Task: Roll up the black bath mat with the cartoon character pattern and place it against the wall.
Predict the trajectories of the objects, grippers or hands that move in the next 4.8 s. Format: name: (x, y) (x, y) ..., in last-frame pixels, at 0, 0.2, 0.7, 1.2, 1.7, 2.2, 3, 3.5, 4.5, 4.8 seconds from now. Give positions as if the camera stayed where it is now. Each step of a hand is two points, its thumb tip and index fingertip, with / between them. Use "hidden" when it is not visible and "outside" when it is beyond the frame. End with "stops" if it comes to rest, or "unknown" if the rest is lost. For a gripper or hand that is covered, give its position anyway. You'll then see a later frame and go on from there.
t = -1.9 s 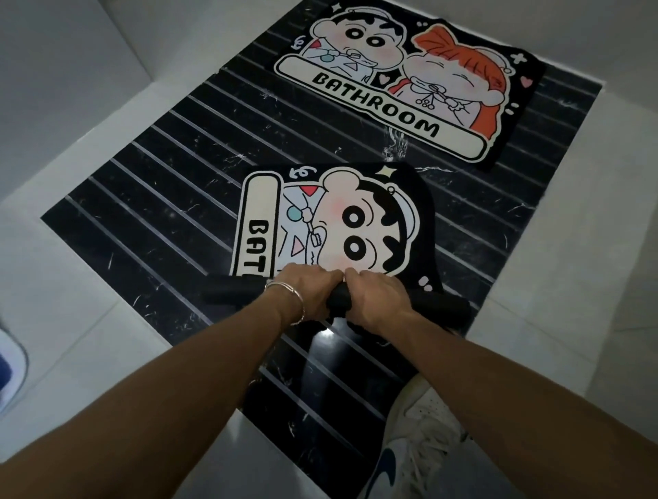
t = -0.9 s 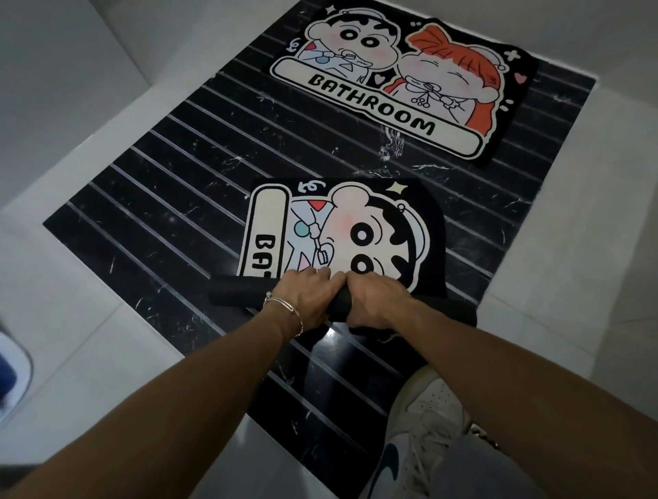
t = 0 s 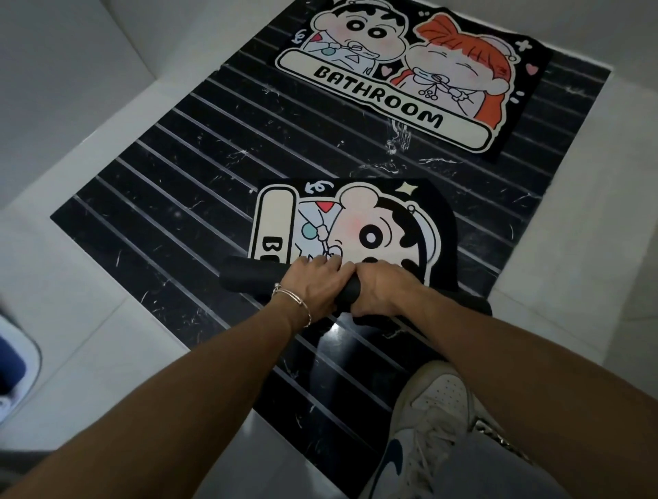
black cartoon bath mat: (352, 252) (350, 253) (353, 254) (357, 252) (358, 255) (361, 261) (360, 266) (354, 270) (363, 262) (368, 266)
left hand: (341, 291)/(350, 259) (342, 292)/(343, 263) (341, 288)/(339, 263) (340, 279)/(339, 251) (340, 282)/(344, 251) (343, 285)/(348, 255) (341, 285)/(347, 256) (341, 291)/(340, 264) (351, 273)/(350, 248) (354, 273)/(359, 242)
right hand: (353, 307)/(355, 284) (352, 298)/(352, 269) (357, 294)/(357, 268) (367, 288)/(366, 262) (366, 295)/(370, 268) (370, 304)/(371, 275) (366, 297)/(371, 270) (362, 298)/(366, 264) (364, 281)/(371, 248) (372, 291)/(375, 262)

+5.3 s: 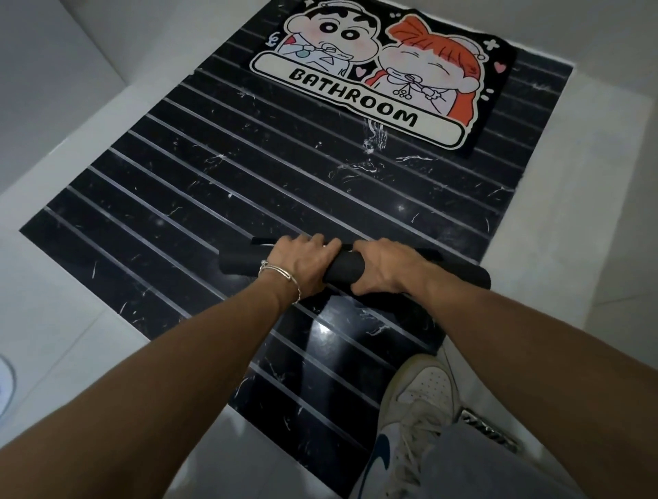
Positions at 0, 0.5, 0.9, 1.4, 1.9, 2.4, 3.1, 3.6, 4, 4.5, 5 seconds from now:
black cartoon bath mat: (347, 265) (349, 280) (352, 279) (348, 275) (353, 268) (350, 266) (350, 267) (359, 260) (368, 247) (386, 164) (153, 142)
left hand: (330, 273)/(334, 241) (334, 290)/(335, 257) (336, 294)/(340, 257) (335, 292)/(341, 257) (341, 287)/(347, 249) (339, 282)/(343, 243) (333, 287)/(341, 250) (349, 298)/(345, 246) (342, 282)/(340, 255) (389, 186)/(373, 179) (169, 135)/(175, 153)
right hand: (351, 287)/(355, 260) (356, 303)/(354, 275) (356, 302)/(356, 276) (350, 300)/(349, 267) (353, 290)/(357, 266) (352, 286)/(355, 259) (356, 292)/(357, 260) (362, 273)/(356, 244) (361, 261)/(356, 231) (385, 182)/(389, 147) (156, 158)/(159, 126)

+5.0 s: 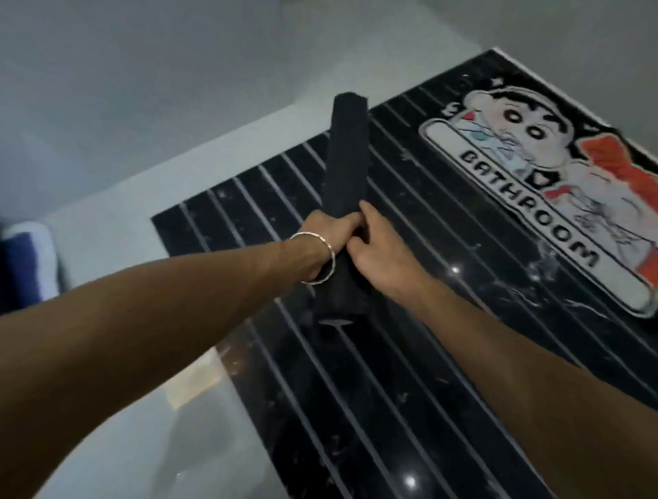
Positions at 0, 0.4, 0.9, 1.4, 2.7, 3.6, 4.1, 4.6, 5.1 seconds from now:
black cartoon bath mat: (344, 211) (131, 280) (137, 239) (32, 302) (28, 314) (36, 301) (6, 311) outside outside
left hand: (364, 211)/(353, 223) (194, 259)/(195, 273) (183, 230)/(187, 247) (97, 299)/(87, 305) (21, 311)/outside (71, 318)/(48, 300) (54, 337)/(35, 311) (72, 337)/(43, 307) (79, 342)/(61, 310)
right hand: (348, 235)/(357, 197) (180, 310)/(177, 275) (177, 274)/(167, 254) (82, 340)/(70, 313) (138, 324)/(150, 309) (76, 308)/(66, 306) (55, 331)/(43, 328) (73, 316)/(83, 316) (65, 336)/(47, 344)

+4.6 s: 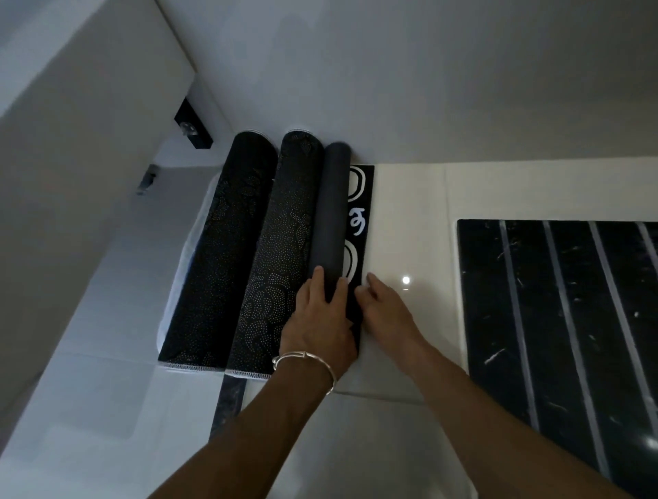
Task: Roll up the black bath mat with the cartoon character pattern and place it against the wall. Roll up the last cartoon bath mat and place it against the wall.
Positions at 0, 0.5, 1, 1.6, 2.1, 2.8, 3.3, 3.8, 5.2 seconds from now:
black cartoon bath mat: (334, 252) (338, 254) (371, 255) (371, 255) hidden hidden hidden hidden hidden
left hand: (352, 311)/(343, 264) (352, 318)/(351, 274) (522, 283)/(516, 223) unknown
right hand: (356, 286)/(354, 285) (348, 307)/(329, 302) (528, 278)/(529, 240) unknown

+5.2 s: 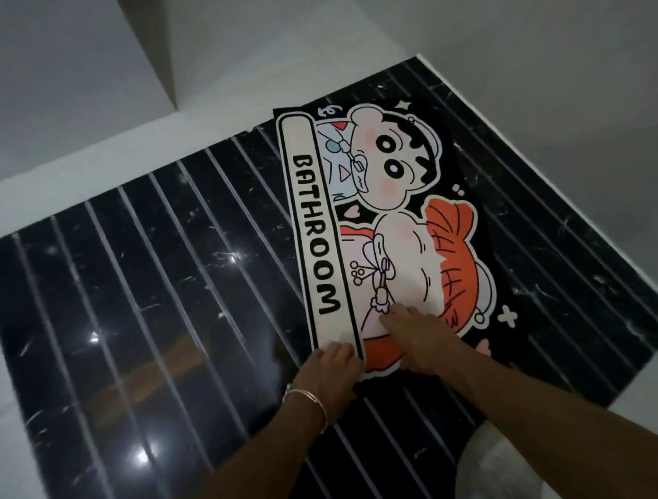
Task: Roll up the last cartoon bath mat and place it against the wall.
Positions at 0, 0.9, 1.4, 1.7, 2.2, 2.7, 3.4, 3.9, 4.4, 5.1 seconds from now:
black cartoon bath mat: (386, 237) (388, 222) (386, 215) (382, 212) (335, 177) (311, 210) (323, 213) (327, 212) (325, 214) (324, 222)
left hand: (359, 384)/(360, 354) (346, 355)/(350, 324) (302, 333)/(305, 315) (290, 296)/(302, 279) (219, 268)/(221, 252) (270, 344)/(271, 322) (311, 330)/(309, 328) (326, 325)/(318, 306) (310, 325)/(319, 303) (310, 323)/(313, 306)
right hand: (403, 360)/(380, 313) (372, 360)/(367, 339) (380, 339)/(379, 325) (374, 322)/(368, 292) (329, 246)/(299, 207) (339, 330)/(328, 317) (344, 334)/(339, 315) (371, 338)/(354, 321) (351, 324)/(332, 302) (343, 321)/(340, 307)

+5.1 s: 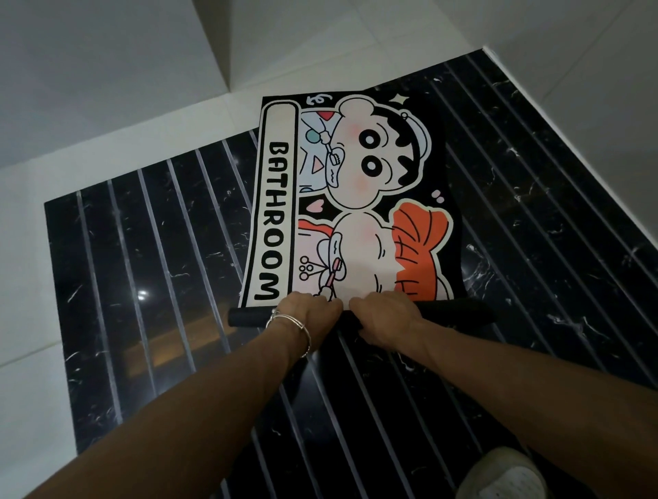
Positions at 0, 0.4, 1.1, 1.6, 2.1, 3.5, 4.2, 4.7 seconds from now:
black cartoon bath mat: (352, 216) (351, 214) (351, 216) (360, 222) (356, 225) (365, 232) (368, 238) (357, 252)
left hand: (324, 316)/(330, 300) (324, 304)/(330, 289) (327, 302)/(339, 277) (324, 305)/(326, 278) (311, 319)/(314, 296) (316, 329)/(319, 308) (336, 332)/(350, 302) (348, 357)/(348, 329)
right hand: (358, 320)/(357, 306) (356, 318)/(362, 311) (365, 317)/(364, 309) (364, 321)/(359, 306) (379, 336)/(375, 317) (404, 348)/(395, 337) (384, 342)/(381, 320) (381, 356)/(375, 332)

